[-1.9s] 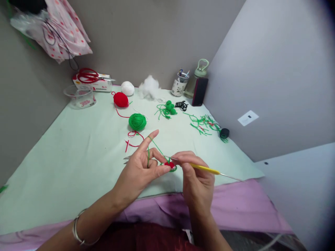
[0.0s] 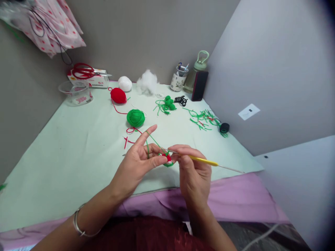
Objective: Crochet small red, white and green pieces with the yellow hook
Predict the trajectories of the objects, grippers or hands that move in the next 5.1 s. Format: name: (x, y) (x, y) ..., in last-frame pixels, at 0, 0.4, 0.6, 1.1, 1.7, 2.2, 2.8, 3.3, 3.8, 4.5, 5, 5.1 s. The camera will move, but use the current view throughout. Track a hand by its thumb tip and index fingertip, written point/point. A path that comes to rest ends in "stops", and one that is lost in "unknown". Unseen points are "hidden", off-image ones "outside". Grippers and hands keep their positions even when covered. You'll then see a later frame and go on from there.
yellow crochet hook: (203, 161) (191, 181) (199, 181) (201, 152) (204, 157) (212, 163) (190, 174) (200, 164) (200, 160) (212, 153) (180, 186) (203, 167)
small red, white and green crochet piece: (167, 160) (164, 159) (170, 163) (162, 160) (166, 161) (160, 158) (166, 162) (164, 162) (165, 159) (160, 162) (163, 166) (160, 164)
left hand: (169, 157)/(153, 125) (172, 158)/(153, 125) (173, 155)/(160, 130) (165, 153)/(161, 130) (167, 154)/(165, 133) (167, 150)/(168, 139) (172, 155)/(165, 130) (170, 150)/(170, 139) (168, 149)/(169, 138) (168, 152)/(170, 138) (170, 151)/(170, 136) (169, 150)/(172, 140)
right hand: (181, 155)/(177, 152) (170, 160)/(164, 153) (174, 161)/(170, 155) (191, 148)/(184, 151) (185, 151)/(178, 151) (187, 155)/(180, 152) (175, 156)/(169, 151) (177, 153)/(171, 151) (179, 153)/(174, 150) (195, 149)/(186, 150) (169, 160)/(163, 153) (180, 155)/(175, 151)

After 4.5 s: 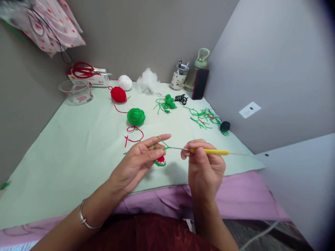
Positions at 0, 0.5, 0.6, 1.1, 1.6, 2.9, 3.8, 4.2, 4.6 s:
yellow crochet hook: (212, 151) (181, 184) (203, 165) (204, 156) (203, 153) (192, 152) (196, 154) (203, 115) (152, 123)
small red, white and green crochet piece: (160, 160) (164, 165) (160, 163) (164, 165) (163, 165) (169, 154) (166, 157) (153, 147) (126, 126)
left hand: (169, 150)/(170, 136) (171, 150)/(170, 135) (169, 149)/(172, 139) (174, 152)/(173, 136) (173, 154)/(173, 139) (169, 152)/(166, 135) (168, 155)/(167, 139) (153, 144)/(158, 136) (137, 126)/(139, 125)
right hand: (195, 148)/(186, 149) (170, 159)/(164, 152) (180, 154)/(175, 150) (182, 151)/(179, 149) (185, 149)/(181, 150) (171, 148)/(175, 146) (178, 143)/(172, 143) (189, 109)/(178, 110) (142, 129)/(147, 137)

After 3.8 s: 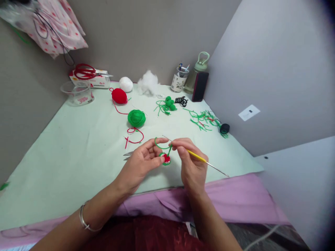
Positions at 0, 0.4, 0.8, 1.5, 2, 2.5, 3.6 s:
yellow crochet hook: (196, 156) (204, 118) (153, 125) (161, 121) (154, 128) (166, 117) (152, 128)
small red, white and green crochet piece: (166, 159) (153, 149) (128, 128) (134, 137) (143, 141) (146, 135) (145, 134)
left hand: (168, 156)/(167, 141) (154, 146)/(159, 138) (137, 128)/(140, 127) (144, 136)/(144, 143) (145, 139)/(145, 145) (143, 137)/(151, 133) (145, 136)/(143, 130)
right hand: (178, 145)/(172, 145) (189, 111)/(179, 112) (143, 130)/(147, 138) (149, 124)/(157, 135) (144, 132)/(152, 140) (156, 119)/(161, 128) (143, 133)/(149, 137)

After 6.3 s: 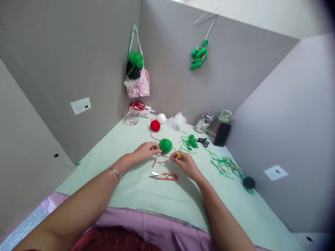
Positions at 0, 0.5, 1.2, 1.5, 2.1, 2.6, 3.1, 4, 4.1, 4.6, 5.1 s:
yellow crochet hook: (178, 155) (178, 155) (170, 160) (183, 151) (188, 149) (198, 146) (184, 145) (182, 144) (184, 142) (198, 144) (186, 146)
green yarn ball: (165, 146) (165, 146) (165, 146) (165, 146) (165, 146) (165, 146) (165, 146) (166, 146) (167, 146) (137, 126) (146, 129)
long red yarn strand: (163, 158) (164, 162) (162, 159) (162, 160) (162, 156) (161, 151) (161, 156) (143, 149) (143, 149) (143, 149) (166, 149)
left hand: (162, 151)/(161, 147) (167, 152)/(166, 154) (162, 142)/(164, 141) (163, 142)/(165, 142) unknown
right hand: (171, 158)/(171, 161) (169, 156)/(167, 158) (167, 163)/(167, 164) (175, 153)/(174, 153) (180, 150)/(180, 152) (190, 143)/(191, 147) (175, 143)/(177, 141) (175, 142)/(170, 141) (179, 140)/(169, 144) (189, 138)/(184, 143) (178, 145)/(178, 143)

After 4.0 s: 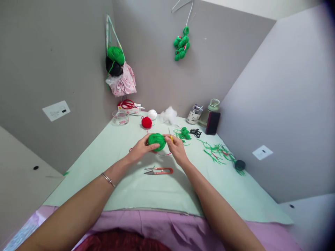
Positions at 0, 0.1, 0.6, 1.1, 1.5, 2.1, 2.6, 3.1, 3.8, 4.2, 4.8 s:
yellow crochet hook: (172, 138) (173, 136) (188, 136) (177, 139) (176, 141) (170, 142) (172, 142) (161, 146) (175, 140) (182, 137) (173, 147)
small red, white and green crochet piece: hidden hidden (173, 146) (177, 145) (180, 145) (184, 144) stops
green yarn ball: (156, 142) (157, 142) (125, 125) (135, 127) (143, 134) (155, 142) (150, 137) (152, 129) (159, 120) stops
long red yarn strand: (132, 149) (132, 149) (132, 149) (156, 146) (159, 143) (159, 143) (159, 143) (157, 143) (155, 141) (146, 142) (142, 140)
left hand: (161, 145)/(159, 138) (160, 143)/(160, 137) (122, 119)/(126, 121) (131, 122)/(136, 124) (137, 124)/(149, 134) (158, 149)/(156, 136) (150, 133)/(150, 135) (149, 131)/(152, 131) (146, 133)/(148, 133) (135, 125)/(137, 124) (129, 122)/(130, 124)
right hand: (164, 136)/(160, 137) (167, 134)/(159, 140) (178, 132)/(175, 137) (170, 140)/(170, 137) (168, 138)/(166, 144) (162, 142)/(160, 142) (166, 143)/(163, 144) (158, 150)/(159, 146) (167, 142)/(166, 142) (175, 136)/(176, 138) (168, 149)/(168, 145)

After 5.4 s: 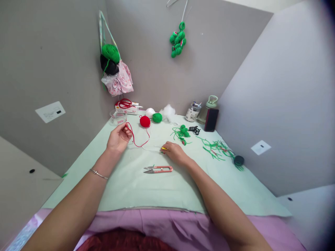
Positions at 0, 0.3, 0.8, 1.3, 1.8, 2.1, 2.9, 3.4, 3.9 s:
yellow crochet hook: (164, 149) (172, 143) (206, 131) (198, 135) (198, 133) (179, 138) (181, 138) (197, 134) (178, 138)
long red yarn strand: (139, 142) (138, 142) (134, 131) (133, 134) (139, 135) (148, 149) (151, 149) (148, 150) (148, 149)
left hand: (128, 123)/(125, 125) (124, 122)/(122, 124) (119, 121)/(116, 123) (118, 119)/(114, 123) (129, 123)/(126, 130) (153, 142)/(152, 137) (161, 146)/(160, 151) (151, 138)/(152, 136) (142, 137)/(143, 136)
right hand: (164, 151)/(161, 153) (169, 146)/(167, 147) (201, 132)/(199, 132) (194, 136)/(196, 134) (187, 132)/(187, 131) (172, 140)/(173, 142) (171, 139)/(172, 137) (190, 134)/(190, 138) (174, 139)/(173, 137)

